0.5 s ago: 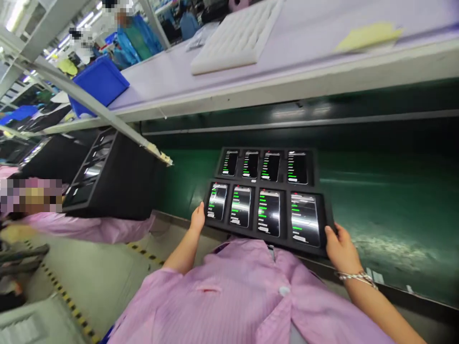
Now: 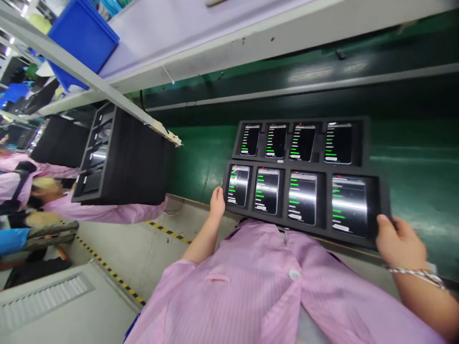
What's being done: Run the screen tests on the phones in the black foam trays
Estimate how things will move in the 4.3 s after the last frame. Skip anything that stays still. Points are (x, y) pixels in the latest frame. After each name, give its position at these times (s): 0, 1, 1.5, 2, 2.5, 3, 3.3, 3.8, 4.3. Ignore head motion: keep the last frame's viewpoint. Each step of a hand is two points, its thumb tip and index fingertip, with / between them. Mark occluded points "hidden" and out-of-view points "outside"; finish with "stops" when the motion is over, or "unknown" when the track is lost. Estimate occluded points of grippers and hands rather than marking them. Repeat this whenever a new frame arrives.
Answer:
left hand: (219, 188)/(223, 189) (254, 209)/(254, 196) (252, 208)/(252, 197) (250, 210)/(254, 204) (256, 212)/(257, 199) (257, 212)/(258, 201) (257, 212)/(258, 201) (249, 210)/(249, 197) (236, 208)/(228, 192)
right hand: (376, 219)/(377, 217) (299, 228)/(304, 211) (298, 224)/(303, 210) (288, 218)/(306, 209) (291, 219)/(304, 207) (294, 225)/(305, 209) (293, 225)/(304, 208) (316, 230)/(338, 213) (334, 240)/(360, 222)

